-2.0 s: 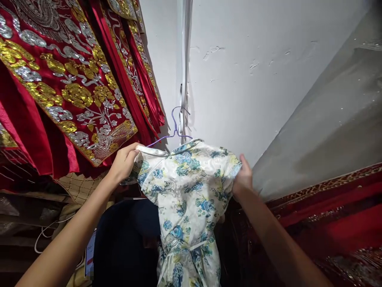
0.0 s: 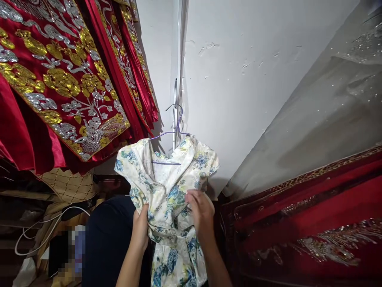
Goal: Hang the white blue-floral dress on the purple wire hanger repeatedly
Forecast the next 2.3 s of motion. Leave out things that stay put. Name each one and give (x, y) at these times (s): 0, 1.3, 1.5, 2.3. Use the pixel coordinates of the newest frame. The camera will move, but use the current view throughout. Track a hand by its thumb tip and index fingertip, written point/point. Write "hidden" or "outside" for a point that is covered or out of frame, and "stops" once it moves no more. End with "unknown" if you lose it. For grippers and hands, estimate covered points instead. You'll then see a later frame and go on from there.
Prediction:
white blue-floral dress: (172, 207) (176, 200) (175, 199) (176, 205)
left hand: (148, 203)/(147, 199) (182, 211)/(185, 207) (180, 212)/(183, 211) (168, 213)/(173, 215)
right hand: (192, 195)/(189, 193) (179, 208)/(182, 213) (180, 207)/(182, 212) (182, 164)/(185, 171)

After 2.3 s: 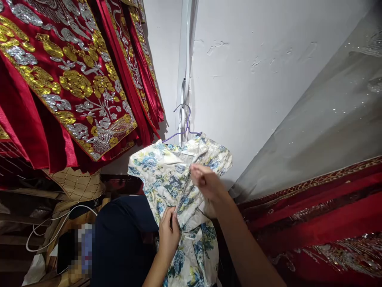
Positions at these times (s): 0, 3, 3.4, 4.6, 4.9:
white blue-floral dress: (184, 206) (182, 218) (194, 240) (187, 220) (180, 224)
purple wire hanger: (183, 140) (183, 140) (183, 140) (199, 149) (188, 154)
right hand: (190, 164)/(194, 172) (205, 158)/(201, 146) (207, 180)/(199, 169) (212, 183)/(218, 182) unknown

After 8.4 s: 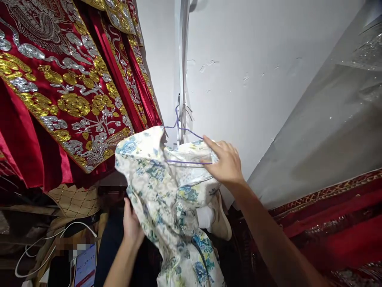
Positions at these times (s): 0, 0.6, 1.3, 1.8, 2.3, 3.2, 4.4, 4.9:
white blue-floral dress: (173, 211) (177, 232) (172, 227) (173, 225) (166, 227) (181, 224) (181, 242) (191, 265)
purple wire hanger: (179, 146) (178, 162) stops
right hand: (201, 160)/(202, 140) (221, 181)/(231, 172) (187, 213)/(187, 215) (180, 214)/(182, 220) (182, 227)/(186, 241) (181, 166)/(176, 171) (187, 251)/(190, 275) (200, 203)/(182, 218)

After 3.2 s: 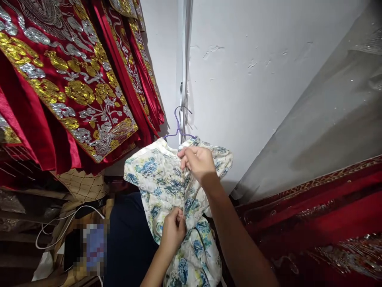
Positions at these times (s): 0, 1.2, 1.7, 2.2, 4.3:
white blue-floral dress: (182, 206) (182, 221) (190, 235) (183, 222) (186, 200)
left hand: (189, 216)/(184, 222) (145, 193)/(147, 195) (190, 214)/(198, 204) unknown
right hand: (183, 153)/(178, 158) (187, 228)/(189, 246) (200, 187)/(183, 200) (198, 189)/(195, 188) (220, 157)/(212, 158)

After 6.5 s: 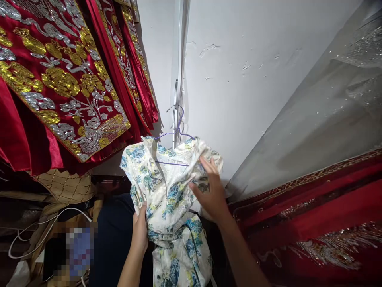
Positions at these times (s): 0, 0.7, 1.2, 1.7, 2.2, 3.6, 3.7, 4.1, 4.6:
white blue-floral dress: (173, 207) (166, 207) (175, 204) (177, 205) (181, 204) (174, 219) (170, 223) (178, 236) (176, 211)
left hand: (146, 203)/(145, 201) (150, 211)/(129, 203) (174, 213)/(174, 219) (174, 219)/(175, 219) (178, 157)/(179, 159) (206, 233)/(213, 238) (206, 231)/(218, 224) (182, 204)/(186, 209) (147, 195)/(145, 200)
right hand: (192, 184)/(198, 162) (175, 208)/(180, 220) (174, 213)/(175, 225) (192, 149)/(189, 157) (181, 162)/(179, 171) unknown

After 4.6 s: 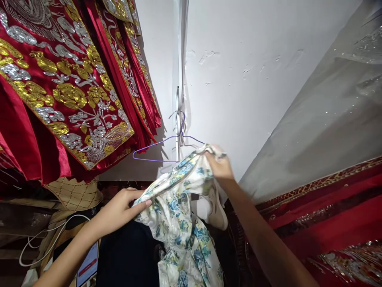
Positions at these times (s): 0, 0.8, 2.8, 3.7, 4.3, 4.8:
white blue-floral dress: (182, 219) (177, 216) (182, 205) (182, 225) (150, 239) (135, 228)
purple wire hanger: (174, 148) (190, 154) (180, 143) (163, 171) (142, 188) (136, 180)
left hand: (152, 202)/(149, 207) (145, 161)/(146, 159) (139, 161)/(146, 160) (167, 168)/(165, 172) (143, 169)/(141, 189) unknown
right hand: (205, 154)/(203, 151) (200, 178)/(210, 187) (214, 173)/(207, 171) (204, 276)/(187, 232) (184, 188)/(177, 159) (179, 183)/(172, 161)

